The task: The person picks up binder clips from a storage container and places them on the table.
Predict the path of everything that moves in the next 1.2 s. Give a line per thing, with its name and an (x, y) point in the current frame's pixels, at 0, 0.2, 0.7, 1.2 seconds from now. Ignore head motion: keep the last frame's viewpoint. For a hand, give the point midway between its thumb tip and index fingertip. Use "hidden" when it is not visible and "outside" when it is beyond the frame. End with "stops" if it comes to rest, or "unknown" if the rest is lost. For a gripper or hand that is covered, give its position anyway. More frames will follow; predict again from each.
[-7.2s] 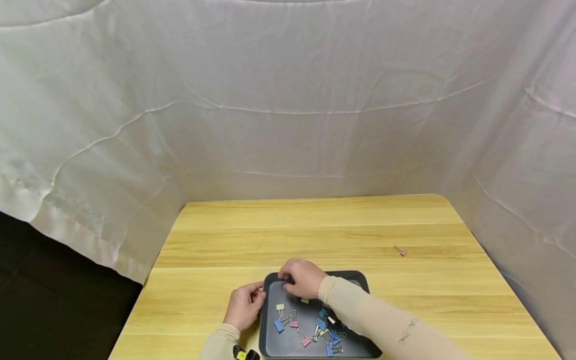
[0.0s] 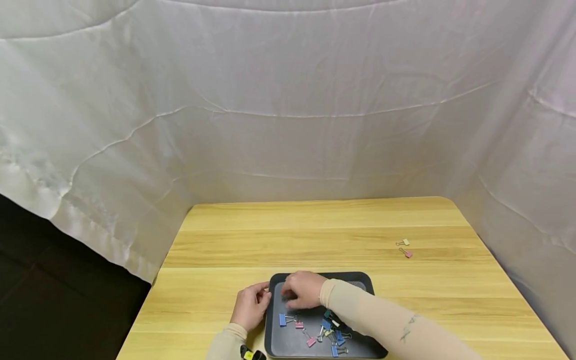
right hand: (286, 302) (286, 318) (284, 324) (284, 311)

